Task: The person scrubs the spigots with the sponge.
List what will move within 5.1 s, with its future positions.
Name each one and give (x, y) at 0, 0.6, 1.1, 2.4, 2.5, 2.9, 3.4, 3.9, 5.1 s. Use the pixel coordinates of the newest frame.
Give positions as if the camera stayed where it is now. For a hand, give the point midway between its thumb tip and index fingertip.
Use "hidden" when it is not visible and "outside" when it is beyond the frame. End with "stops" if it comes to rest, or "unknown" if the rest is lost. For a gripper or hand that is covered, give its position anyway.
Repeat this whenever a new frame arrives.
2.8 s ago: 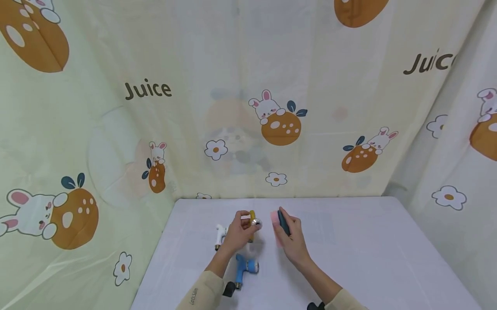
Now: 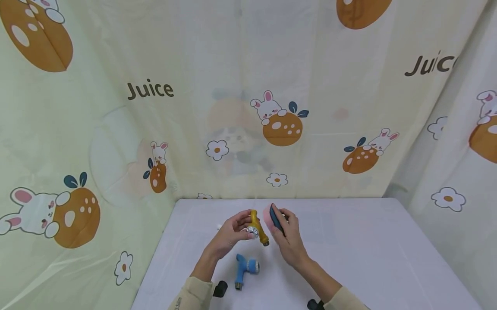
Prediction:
yellow spigot: (256, 226) (253, 217) (258, 225) (255, 220) (257, 221) (261, 222) (261, 223) (260, 221) (246, 212)
pink and dark green sponge: (273, 220) (264, 225) (268, 219) (266, 220) (268, 219) (275, 216) (278, 217) (278, 220) (261, 225)
right hand: (279, 214) (270, 223) (273, 215) (271, 215) (273, 213) (278, 211) (279, 212) (283, 213) (265, 221)

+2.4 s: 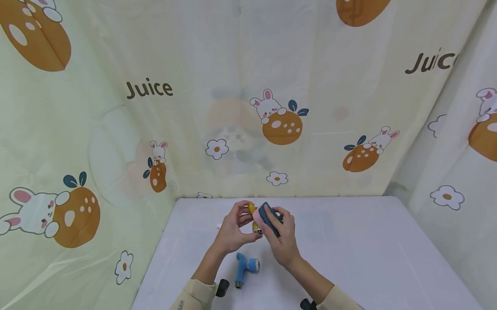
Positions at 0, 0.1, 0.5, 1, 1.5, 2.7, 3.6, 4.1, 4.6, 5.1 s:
yellow spigot: (255, 219) (256, 220) (261, 221) (261, 222) (260, 220) (246, 211) (250, 219) (246, 210) (244, 219) (244, 223)
pink and dark green sponge: (266, 219) (268, 218) (275, 215) (278, 216) (278, 219) (261, 223) (276, 216) (273, 218) (262, 222) (262, 226)
left hand: (265, 217) (266, 217) (269, 219) (268, 220) (267, 218) (261, 214) (258, 217) (252, 207) (260, 219) (260, 222)
right hand: (271, 214) (273, 212) (278, 210) (279, 211) (283, 212) (265, 220) (280, 216) (280, 215) (268, 223) (268, 226)

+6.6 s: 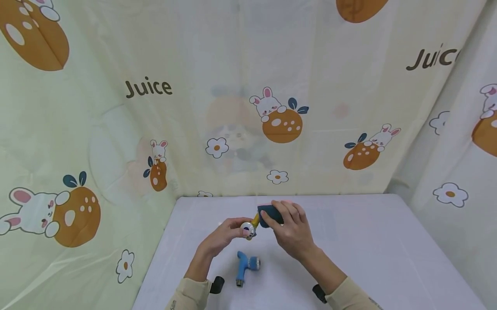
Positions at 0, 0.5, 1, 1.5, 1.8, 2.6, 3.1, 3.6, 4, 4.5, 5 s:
yellow spigot: (251, 226) (248, 219) (244, 209) (246, 212) (249, 217) (249, 218) (242, 212) (238, 220) (238, 223) (246, 223) (247, 221)
pink and dark green sponge: (269, 215) (271, 215) (261, 224) (262, 222) (265, 218) (270, 213) (266, 220) (258, 222) (257, 224) (263, 214) (273, 203)
left hand: (260, 225) (256, 213) (256, 213) (257, 214) (259, 215) (257, 215) (249, 211) (258, 220) (259, 224) (261, 222) (259, 219)
right hand: (275, 216) (277, 214) (266, 223) (267, 219) (269, 217) (274, 212) (272, 217) (266, 223) (265, 223) (267, 215) (277, 203)

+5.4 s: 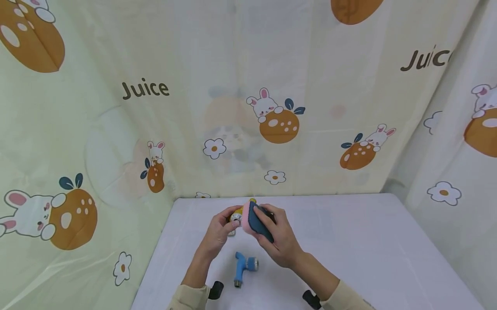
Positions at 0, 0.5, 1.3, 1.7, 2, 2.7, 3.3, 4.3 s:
yellow spigot: (238, 214) (239, 225) (247, 228) (247, 227) (245, 222) (241, 217) (241, 217) (243, 212)
pink and dark green sponge: (257, 220) (259, 218) (268, 207) (268, 208) (269, 208) (254, 223) (255, 220) (266, 221)
left hand: (251, 212) (256, 220) (259, 224) (259, 225) (255, 219) (252, 212) (252, 213) (249, 208)
right hand: (265, 219) (263, 218) (272, 207) (273, 206) (273, 205) (261, 222) (262, 218) (270, 219)

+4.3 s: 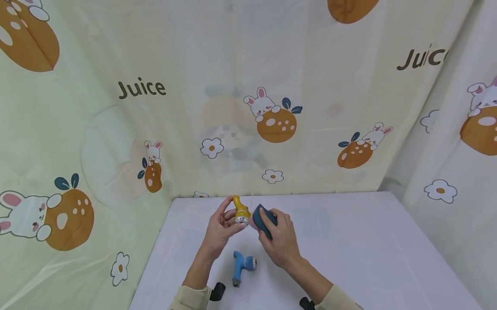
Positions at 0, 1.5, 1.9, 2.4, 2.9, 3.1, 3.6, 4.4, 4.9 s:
yellow spigot: (241, 211) (239, 214) (247, 213) (256, 222) (249, 221) (244, 220) (247, 218) (257, 228) (259, 229)
pink and dark green sponge: (263, 220) (257, 215) (267, 212) (272, 216) (276, 209) (268, 211) (265, 218) stops
left hand: (247, 208) (245, 201) (256, 205) (267, 216) (257, 214) (249, 208) (254, 213) (264, 224) (266, 224)
right hand: (268, 218) (262, 213) (271, 205) (278, 207) (282, 198) (271, 206) (264, 214) (271, 222) (271, 221)

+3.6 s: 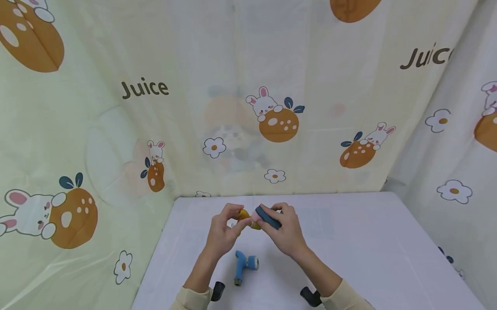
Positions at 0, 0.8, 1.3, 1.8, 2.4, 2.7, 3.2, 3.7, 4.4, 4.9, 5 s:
yellow spigot: (248, 218) (259, 228) (261, 228) (244, 216) (244, 212) (247, 214) (249, 218) (267, 249) (270, 264) stops
pink and dark green sponge: (266, 218) (263, 218) (264, 219) (273, 217) (262, 228) (263, 230) (272, 227) (285, 221) (289, 223) stops
left hand: (256, 213) (266, 224) (268, 224) (248, 210) (244, 206) (248, 209) (252, 209) (275, 235) (279, 249) stops
right hand: (266, 213) (272, 221) (273, 221) (276, 206) (264, 218) (264, 221) (276, 221) (288, 217) (293, 219) (297, 222) (296, 222)

